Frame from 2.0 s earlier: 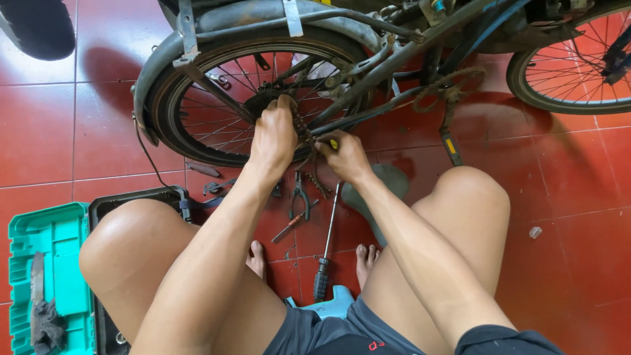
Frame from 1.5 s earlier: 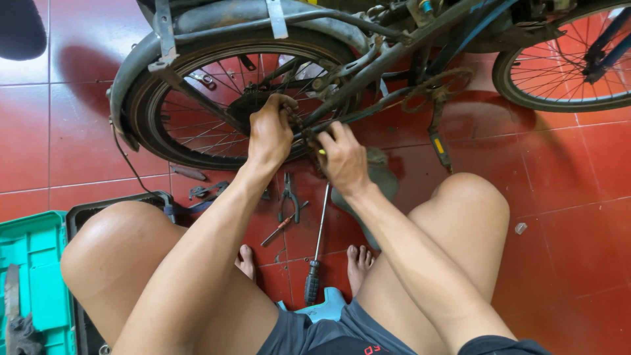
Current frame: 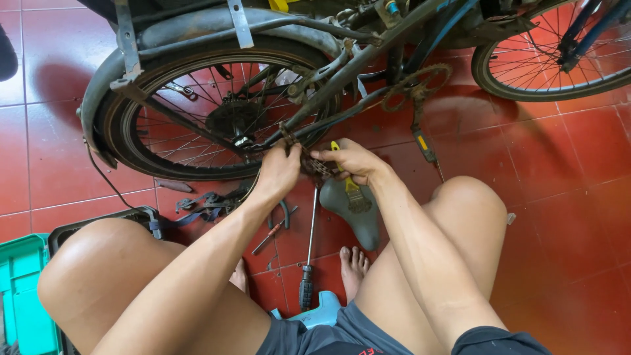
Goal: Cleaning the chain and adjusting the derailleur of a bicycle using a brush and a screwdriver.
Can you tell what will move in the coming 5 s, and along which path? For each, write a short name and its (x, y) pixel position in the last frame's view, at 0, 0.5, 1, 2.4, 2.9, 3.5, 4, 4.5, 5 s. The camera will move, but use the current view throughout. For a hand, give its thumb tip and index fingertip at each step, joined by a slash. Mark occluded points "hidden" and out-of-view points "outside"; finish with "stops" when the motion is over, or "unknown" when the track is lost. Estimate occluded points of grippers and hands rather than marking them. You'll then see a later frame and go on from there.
rusty bicycle chain: (312, 164) (309, 159) (306, 152) (314, 168) (295, 163) (249, 147) (240, 151) (243, 150) (264, 148)
yellow-handled brush: (350, 184) (342, 175) (328, 153) (348, 193) (339, 146) (294, 153) (303, 153) (301, 149) (292, 158)
left hand: (300, 144)/(298, 150) (312, 153)/(300, 154) (311, 150)/(305, 152) (308, 145)/(306, 153) (296, 152)/(297, 152) (212, 168)/(211, 169) (196, 162)/(204, 154) (207, 164)/(209, 157) (261, 160)/(259, 154)
right hand: (315, 155)/(318, 158) (329, 189)/(327, 156) (315, 157)/(335, 129) (316, 165)/(317, 164) (316, 143)/(318, 135) (283, 157)/(289, 155) (284, 155)/(288, 152) (283, 149)/(283, 146) (270, 164)/(272, 157)

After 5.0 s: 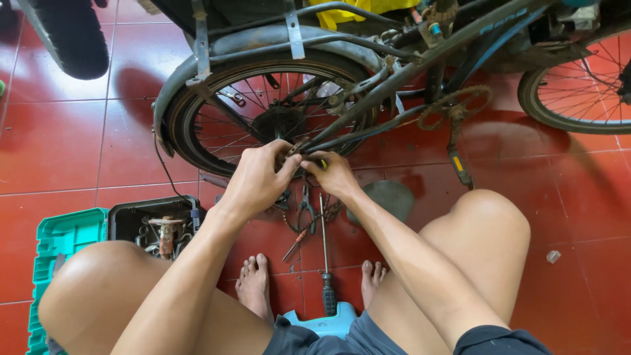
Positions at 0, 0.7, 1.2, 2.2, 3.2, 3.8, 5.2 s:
rusty bicycle chain: (300, 150) (293, 219) (276, 132) (342, 138) (410, 157) (490, 167) (445, 153)
yellow-handled brush: (324, 164) (353, 153) (301, 117) hidden (513, 124) (525, 195) (477, 196)
left hand: (297, 159)/(295, 154) (262, 131)/(261, 140) (275, 152)/(271, 142) (280, 150)/(283, 132) (324, 180)/(316, 167) (479, 154)/(513, 92) (441, 146)/(440, 148)
right hand: (303, 166)/(305, 161) (287, 154)/(294, 148) (281, 114)/(280, 110) (391, 129)/(400, 129) (493, 122)/(493, 118) (525, 142)/(528, 134) (452, 159)/(446, 156)

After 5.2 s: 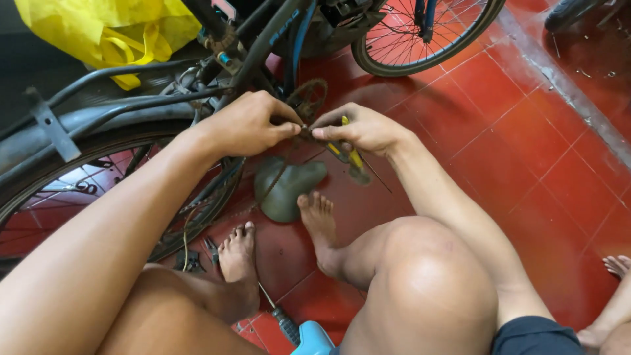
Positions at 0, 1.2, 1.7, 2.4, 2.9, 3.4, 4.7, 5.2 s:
rusty bicycle chain: (306, 134) (326, 110) (340, 118) (332, 123) (314, 138) (326, 87) (297, 151) (281, 176)
yellow-handled brush: (354, 158) (363, 143) (348, 128) (378, 153) (367, 142) (350, 138) (338, 139) (334, 161)
left hand: (294, 131)/(299, 131) (295, 127)/(295, 109) (300, 135)/(299, 130) (281, 101)/(284, 105) (294, 84)/(297, 92) (313, 77)/(312, 74) (261, 171)/(261, 171) (266, 186)/(264, 179)
right hand: (315, 136)/(311, 135) (350, 109)/(348, 107) (394, 93)/(383, 100) (366, 111)/(367, 113) (341, 146)/(341, 152) (337, 102)/(336, 94) (333, 147)/(333, 140) (294, 166)/(292, 170)

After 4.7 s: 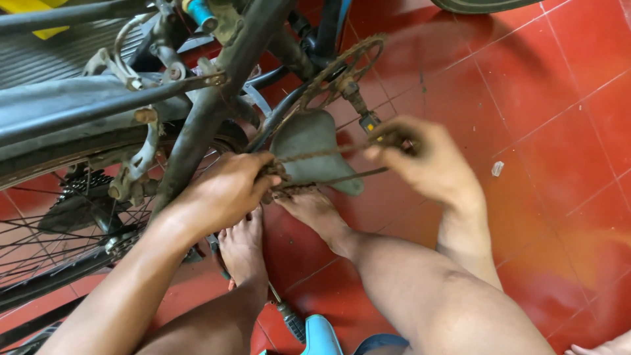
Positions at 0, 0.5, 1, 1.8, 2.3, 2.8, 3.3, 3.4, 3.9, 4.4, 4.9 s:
rusty bicycle chain: (320, 154) (297, 187) (294, 194) (287, 197) (273, 189) (277, 173) (286, 163) (285, 169) (281, 163) (330, 192) (404, 180)
yellow-handled brush: (381, 140) (372, 173) (363, 204) (336, 203) (319, 202) hidden hidden hidden hidden (448, 248) (442, 229)
left hand: (271, 180)/(271, 173) (278, 200)/(275, 188) (271, 208)/(268, 200) (267, 216)/(267, 202) (259, 206)/(262, 158) (272, 182)/(259, 174) (268, 175)/(269, 160) (268, 175)/(270, 161) (269, 177)/(273, 158) (276, 209)/(276, 199) (285, 183)/(285, 157)
right hand: (373, 155)/(372, 139) (316, 178)/(313, 179) (290, 178)/(291, 185) (298, 186)/(294, 189) (293, 180)/(267, 180) (296, 225)/(279, 184) (264, 214)/(270, 174) (275, 200)/(278, 173) (256, 223)/(266, 167) (388, 233)/(383, 207) (422, 209)/(469, 175)

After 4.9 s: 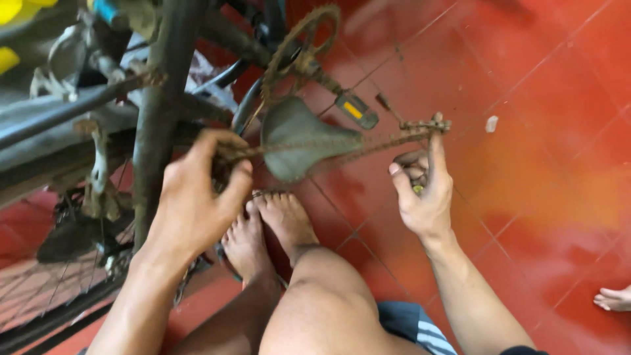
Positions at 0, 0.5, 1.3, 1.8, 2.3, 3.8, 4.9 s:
rusty bicycle chain: (365, 146) (406, 73) (320, 9) (332, 58) (352, 122) (364, 127) (279, 163)
yellow-handled brush: (418, 188) (427, 138) (387, 136) (366, 134) (385, 156) (371, 171) (352, 165)
left hand: (240, 170)/(237, 145) (313, 134)/(304, 128) (284, 21)/(277, 1) (311, 71)/(297, 51) (357, 132)/(354, 114) (362, 105)/(370, 99) (373, 101)/(374, 95)
right hand: (397, 173)/(434, 128) (461, 65)/(451, 42) (340, 28)/outside (346, 80)/(365, 44) (358, 146)/(360, 125) (380, 130)/(389, 99) (356, 103)/(358, 99)

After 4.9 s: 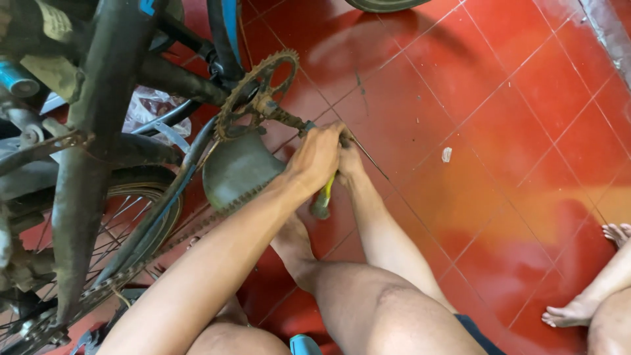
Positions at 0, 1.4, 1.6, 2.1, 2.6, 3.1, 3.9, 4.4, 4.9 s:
rusty bicycle chain: (246, 197) (285, 87) (282, 86) (285, 54) (276, 55) (275, 58) (273, 54) (285, 50) (293, 50)
yellow-handled brush: (323, 195) (345, 107) (351, 101) (348, 115) (345, 128) hidden hidden (344, 114) (362, 112)
left hand: (341, 140)/(342, 132) (242, 89)/(237, 78) (251, 89)/(242, 79) (256, 79)/(251, 68) (250, 79)/(241, 76) (247, 83)/(242, 73) (249, 85)/(246, 57) (239, 91)/(241, 61) (242, 96)/(248, 60)
right hand: (328, 134)/(330, 129) (343, 75)/(319, 35) (315, 114)/(310, 64) (310, 47)/(306, 33) (300, 45)/(296, 25) (309, 68)/(292, 41) (294, 49)/(286, 37) (309, 74)/(310, 45) (325, 65)/(320, 47)

